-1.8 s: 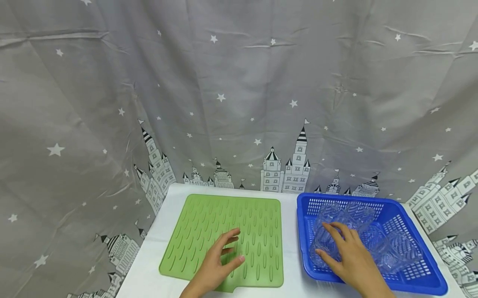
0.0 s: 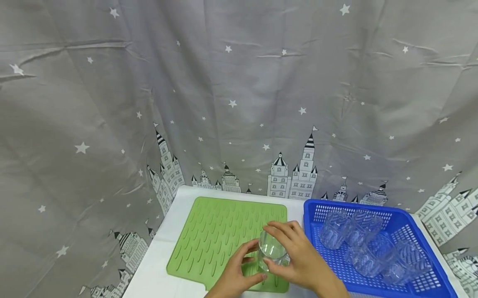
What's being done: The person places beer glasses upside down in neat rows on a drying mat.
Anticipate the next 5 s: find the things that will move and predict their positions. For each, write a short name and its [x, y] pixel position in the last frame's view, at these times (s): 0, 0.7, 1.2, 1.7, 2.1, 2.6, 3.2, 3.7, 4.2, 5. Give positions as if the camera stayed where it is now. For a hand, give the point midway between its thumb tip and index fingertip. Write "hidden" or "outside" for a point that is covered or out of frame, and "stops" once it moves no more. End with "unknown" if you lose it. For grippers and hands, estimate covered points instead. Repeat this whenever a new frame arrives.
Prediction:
clear glass beer mug: [273, 248] [263, 252] [262, 250] [262, 250] [250, 251] [244, 250] [234, 236] [222, 224] [215, 213] [202, 202]
left hand: [254, 253] [256, 255] [248, 252] [246, 249] [244, 246] [241, 245] [230, 231] [217, 219] [209, 206] [195, 193]
right hand: [255, 242] [246, 245] [264, 238] [275, 242] [276, 243] [278, 243] [298, 242] [327, 244] [345, 246] [351, 248]

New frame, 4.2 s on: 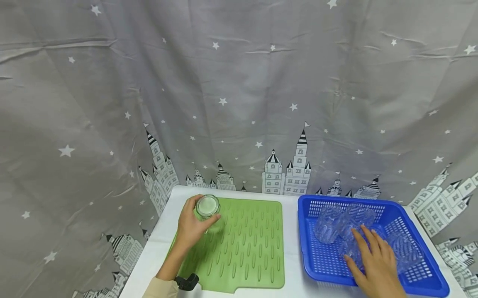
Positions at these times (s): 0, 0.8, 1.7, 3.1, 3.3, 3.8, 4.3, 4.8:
clear glass beer mug: [209, 212] [196, 202] [194, 198] stops
clear glass beer mug: [357, 247] [357, 247] [357, 247] [357, 247] [357, 247] [355, 249] [351, 243] [331, 233]
left hand: [203, 205] [189, 193] [186, 189] [182, 202] [181, 210] [181, 222] stops
right hand: [338, 241] [344, 242] [346, 242] [352, 237] [351, 238] [348, 242] [341, 238] [323, 229]

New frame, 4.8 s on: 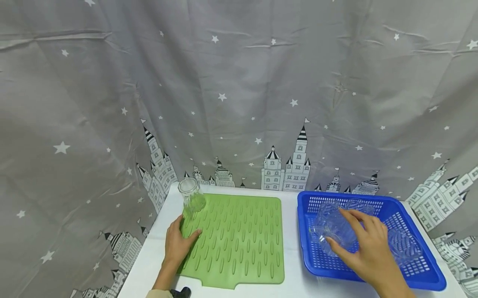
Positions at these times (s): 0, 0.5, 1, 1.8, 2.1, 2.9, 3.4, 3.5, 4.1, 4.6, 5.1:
clear glass beer mug: [338, 232] [312, 227] [289, 225] [274, 225] [274, 223] [268, 224] [264, 228] [264, 228] [264, 226] [256, 232] [242, 239]
left hand: [181, 222] [182, 222] [181, 223] [180, 225] [188, 229] [253, 240] [259, 239] [259, 239] [250, 234] [236, 227] [235, 226]
right hand: [323, 226] [295, 219] [274, 218] [259, 220] [259, 217] [254, 219] [250, 223] [250, 223] [261, 213] [267, 212] [268, 212]

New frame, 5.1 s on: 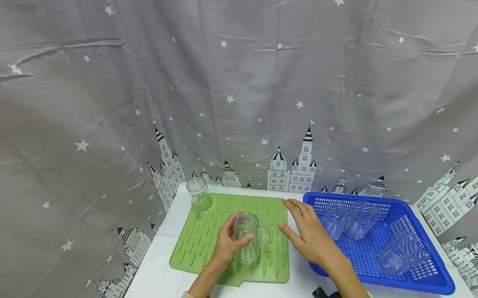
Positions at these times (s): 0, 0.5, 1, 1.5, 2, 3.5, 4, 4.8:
clear glass beer mug: [247, 238] [248, 237] [239, 229] [232, 220] [231, 217] [232, 205] [233, 201] [234, 201]
left hand: [240, 224] [241, 224] [232, 216] [225, 209] [225, 206] [225, 195] stops
right hand: [273, 211] [276, 212] [297, 211] [313, 211] [317, 213] [322, 215] stops

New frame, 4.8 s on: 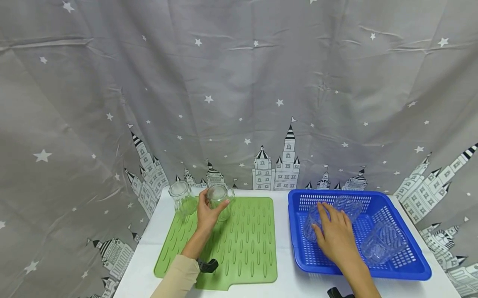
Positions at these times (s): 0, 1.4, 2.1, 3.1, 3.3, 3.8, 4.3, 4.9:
left hand: [210, 194] [203, 207] [189, 226] [179, 240] stops

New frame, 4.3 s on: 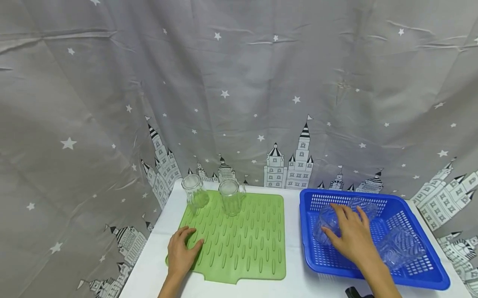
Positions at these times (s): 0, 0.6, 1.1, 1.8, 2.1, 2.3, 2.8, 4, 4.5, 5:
clear glass beer mug: [328, 223] [329, 223] [332, 217] [325, 215] [320, 213] [313, 212] [294, 212] [264, 223] [259, 226] [257, 228]
right hand: [317, 215] [318, 214] [321, 210] [314, 207] [307, 206] [301, 204] [279, 205] [249, 216] [245, 219] [243, 222]

